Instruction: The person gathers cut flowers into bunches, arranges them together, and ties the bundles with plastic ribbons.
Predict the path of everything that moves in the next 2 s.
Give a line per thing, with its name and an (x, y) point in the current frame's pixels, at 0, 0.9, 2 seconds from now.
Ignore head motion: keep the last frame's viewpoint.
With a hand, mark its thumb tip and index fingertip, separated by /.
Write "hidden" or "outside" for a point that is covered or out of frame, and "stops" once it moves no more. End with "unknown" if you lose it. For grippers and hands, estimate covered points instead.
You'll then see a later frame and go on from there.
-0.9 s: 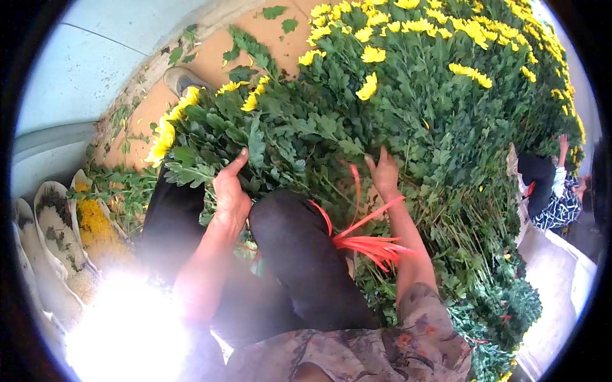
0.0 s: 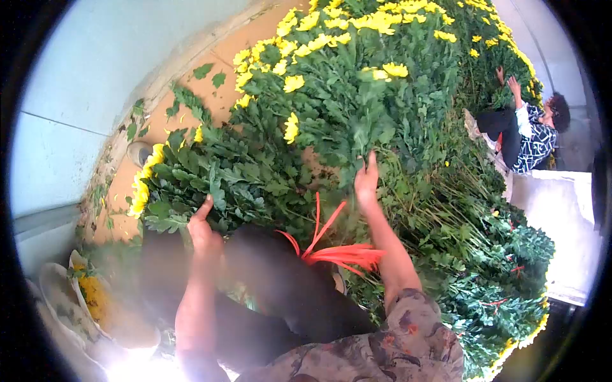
bunch of yellow chrysanthemums: (203, 179) (195, 183) (190, 184)
leafy yellow chrysanthemum stem: (370, 122) (333, 131) (283, 111)
right hand: (359, 158)/(372, 149) (361, 163)/(367, 153) (297, 138)/(303, 132)

